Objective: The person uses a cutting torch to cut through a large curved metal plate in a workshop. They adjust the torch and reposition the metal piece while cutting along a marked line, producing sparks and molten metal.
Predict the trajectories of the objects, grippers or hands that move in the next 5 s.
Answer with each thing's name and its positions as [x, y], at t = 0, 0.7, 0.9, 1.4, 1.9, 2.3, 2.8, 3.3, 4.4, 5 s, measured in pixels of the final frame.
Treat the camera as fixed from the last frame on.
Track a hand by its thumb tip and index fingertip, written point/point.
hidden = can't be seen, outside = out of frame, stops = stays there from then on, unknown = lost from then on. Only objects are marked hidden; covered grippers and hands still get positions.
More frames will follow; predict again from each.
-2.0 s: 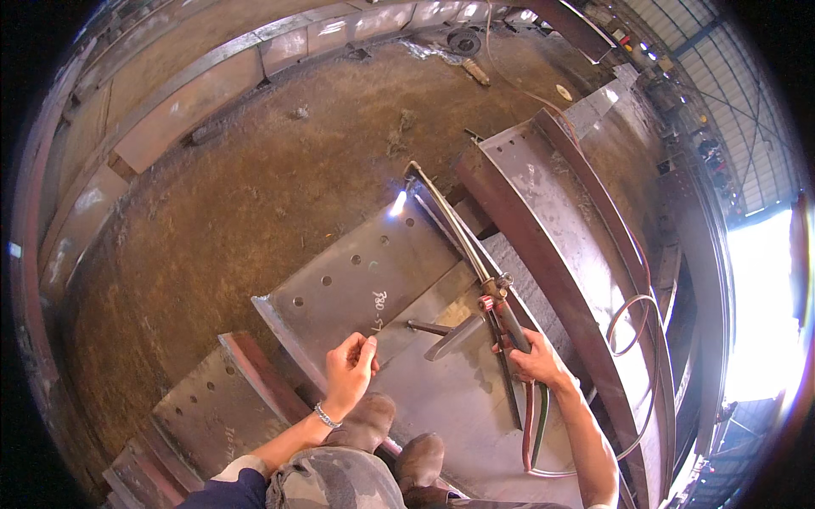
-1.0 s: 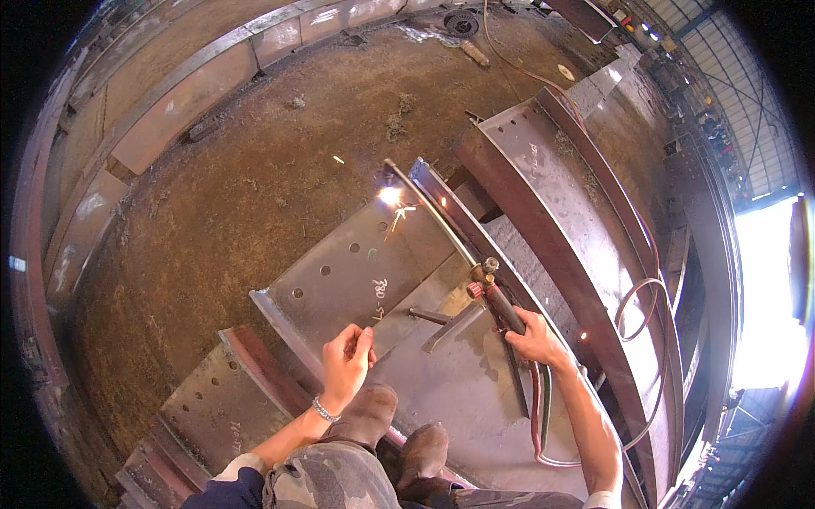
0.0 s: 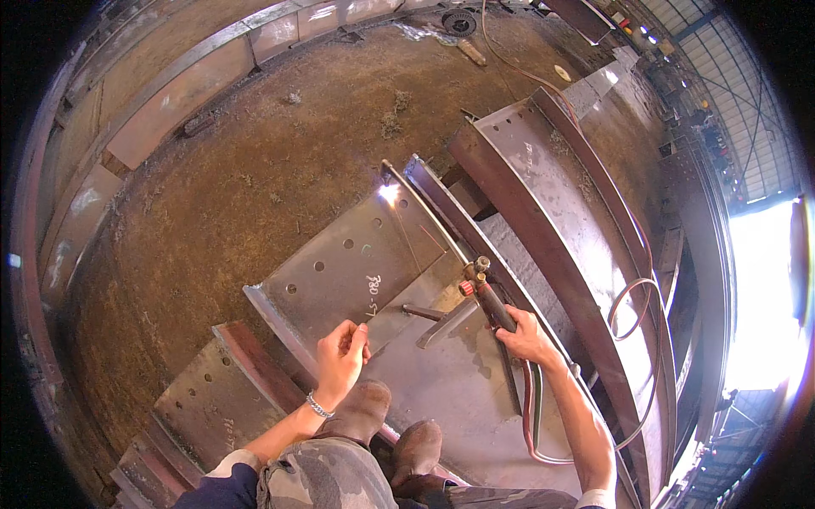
gas cutting torch with hoses: [472, 272] [470, 272] [478, 268] [457, 283] [479, 268] [491, 262] [483, 254] [502, 256] [401, 331] [397, 330]
right hand: [498, 331]/[494, 320] [497, 334]/[494, 323] [499, 329]/[497, 319] [494, 341]/[486, 332] [505, 329]/[501, 320] [515, 323]/[510, 314] [509, 315]/[507, 294] [527, 323]/[528, 298] [440, 405]/[436, 372] [435, 397]/[429, 373]

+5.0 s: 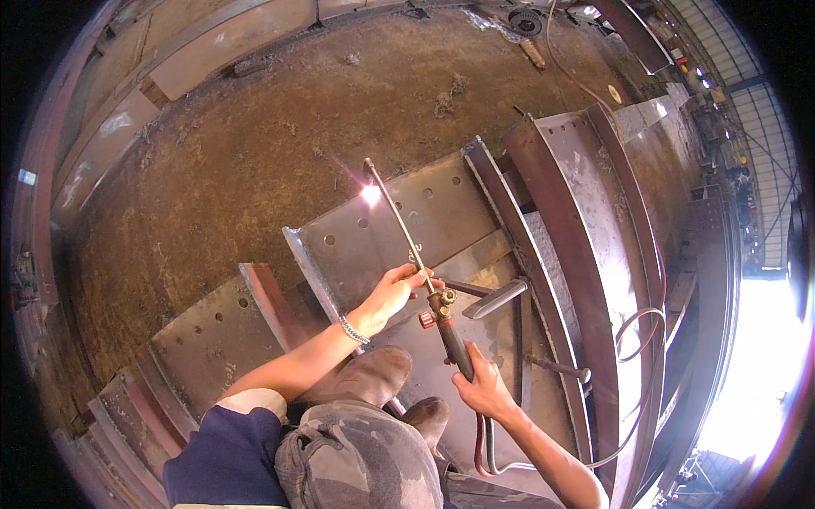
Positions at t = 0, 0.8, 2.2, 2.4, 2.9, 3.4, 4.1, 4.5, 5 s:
gas cutting torch with hoses: [436, 300] [431, 302] [421, 313] [418, 319] [398, 324] [401, 288] [383, 280] [383, 279] [403, 233]
dark steel cutting guide with handle: [525, 358] [525, 358] [525, 358] [525, 358] [525, 358] [525, 358] [539, 364] [554, 393] [575, 496]
left hand: [425, 274]/[434, 275] [421, 278]/[430, 280] [394, 260]/[415, 288] [387, 265]/[409, 293] [359, 270]/[387, 297] [364, 212]/[381, 229] [372, 188]/[389, 209] [374, 192]/[388, 231] [396, 158]/[406, 191]
right hand: [459, 373]/[457, 349] [454, 376]/[458, 346] [444, 388]/[450, 354] [447, 393]/[449, 364] [437, 398]/[436, 364] [503, 384]/[518, 350] [556, 363]/[565, 366] [580, 402]/[590, 400] outside

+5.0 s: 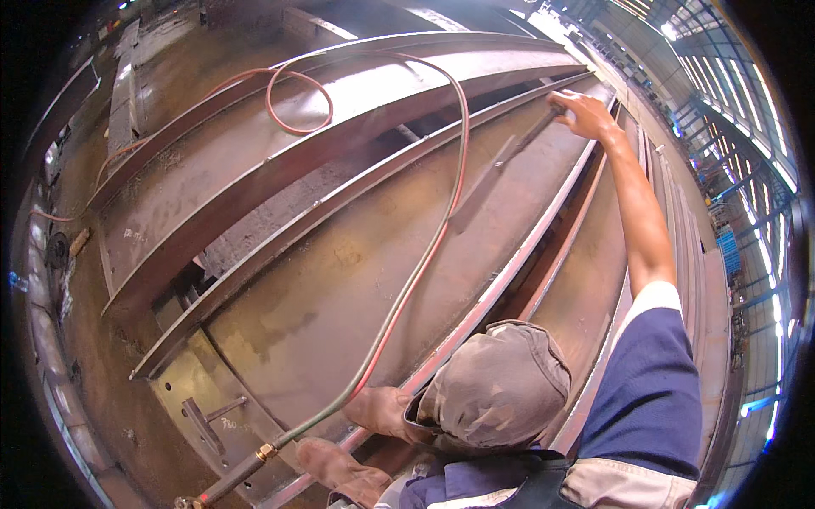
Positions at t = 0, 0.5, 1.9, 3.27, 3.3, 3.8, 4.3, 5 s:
gas cutting torch with hoses: [194, 503] [151, 446] [95, 250] [47, 294] [46, 295] hidden [31, 291] [56, 324]
flat steel cutting guide with T-handle: [241, 401] [241, 401] [240, 407] [186, 436] [186, 435] [189, 436] [186, 433] [182, 435]
right hand: [559, 120]/[550, 96] [393, 205]/[359, 180] [151, 283]/[132, 273] [60, 265]/[53, 280] [58, 267]/[51, 281] unknown

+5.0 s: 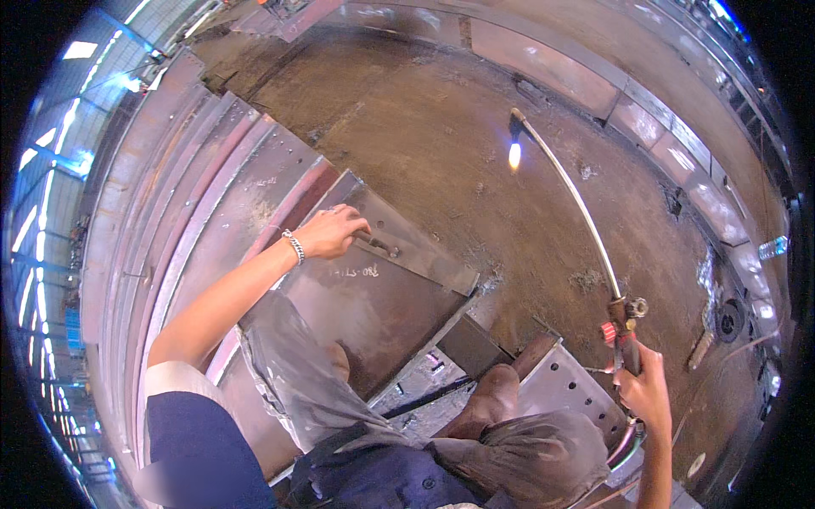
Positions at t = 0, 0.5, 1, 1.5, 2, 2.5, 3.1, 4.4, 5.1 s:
gas cutting torch with hoses: [619, 310] [591, 310] [634, 320] [634, 324] [624, 331] [577, 327] [584, 329] [570, 322] [571, 326]
left hand: [349, 241]/[363, 229] [347, 243]/[354, 219] [353, 206]/[361, 218] [368, 215]/[367, 224] [347, 204]/[361, 210] [330, 238]/[344, 241] [320, 242]/[330, 240] [351, 195]/[360, 210] [355, 204]/[350, 216]
right hand: [620, 372]/[615, 356] [599, 357]/[597, 350] [628, 369]/[625, 356] [628, 380]/[629, 362] [620, 386]/[619, 373] [587, 371]/[582, 356] [594, 373]/[588, 360] [584, 369]/[576, 349] [584, 373]/[577, 348]

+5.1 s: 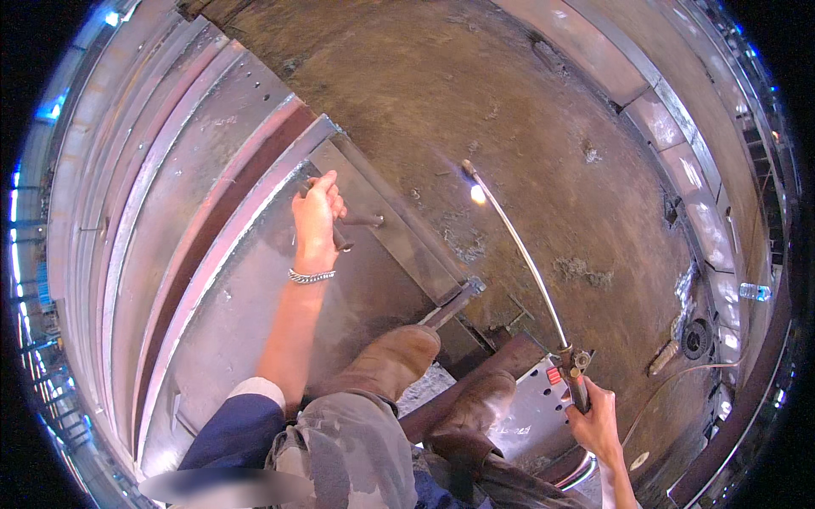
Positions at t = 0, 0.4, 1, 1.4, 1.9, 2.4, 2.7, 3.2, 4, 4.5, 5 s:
gas cutting torch with hoses: [569, 356] [564, 353] [563, 352] [564, 350] [565, 353] [568, 355] [563, 358] [502, 317] [559, 343] [573, 321] [584, 326]
flat steel cutting guide with T-handle: [379, 221] [384, 220] [383, 218] [384, 217] [388, 216] [387, 216] [373, 225] [347, 251] [262, 284] [263, 288] [275, 216]
left hand: [330, 172]/[322, 187] [328, 169]/[325, 191] [328, 169]/[327, 189] [329, 164]/[329, 186] [331, 145]/[327, 167] [331, 151]/[327, 173] [283, 215]/[282, 237] [260, 259]/[268, 282] [229, 269]/[221, 289] [209, 287]/[201, 290] [224, 201]/[214, 202]
right hand: [573, 411]/[570, 381] [570, 408]/[568, 375] [569, 408]/[567, 375] [569, 405]/[567, 372] [572, 407]/[571, 376] [574, 409]/[572, 379] [570, 405]/[570, 371] [536, 370]/[538, 326] [578, 393]/[580, 361] [587, 378]/[589, 342] [595, 382]/[596, 349]

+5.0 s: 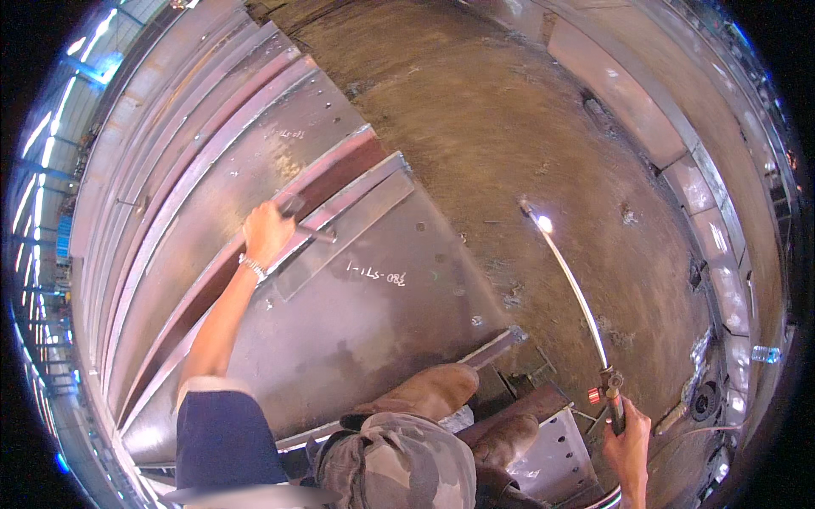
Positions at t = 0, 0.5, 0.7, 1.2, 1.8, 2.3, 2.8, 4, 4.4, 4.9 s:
gas cutting torch with hoses: [610, 378] [623, 419] [628, 407] [614, 389] [623, 424] [587, 389] [436, 345] [576, 436] [571, 458] [575, 454]
flat steel cutting guide with T-handle: [334, 238] [392, 218] [370, 254] [303, 279] [424, 207] [338, 302] [319, 324] stops
left hand: [289, 214]/[277, 213] [352, 181]/[339, 180] [311, 234]/[302, 230] [250, 228]/[238, 228] [393, 157]/[377, 158] [287, 299]/[274, 289] [267, 326]/[255, 318] [269, 311]/[263, 320] [272, 304]/[269, 321] [274, 305]/[265, 321]
right hand: [613, 428]/[618, 399] [617, 462]/[629, 434] [622, 455]/[632, 424] [615, 435]/[621, 404] [617, 458]/[628, 436] [597, 437]/[605, 402] [487, 379]/[485, 352] [588, 483]/[593, 459] [583, 501]/[591, 478] [589, 498]/[586, 477]

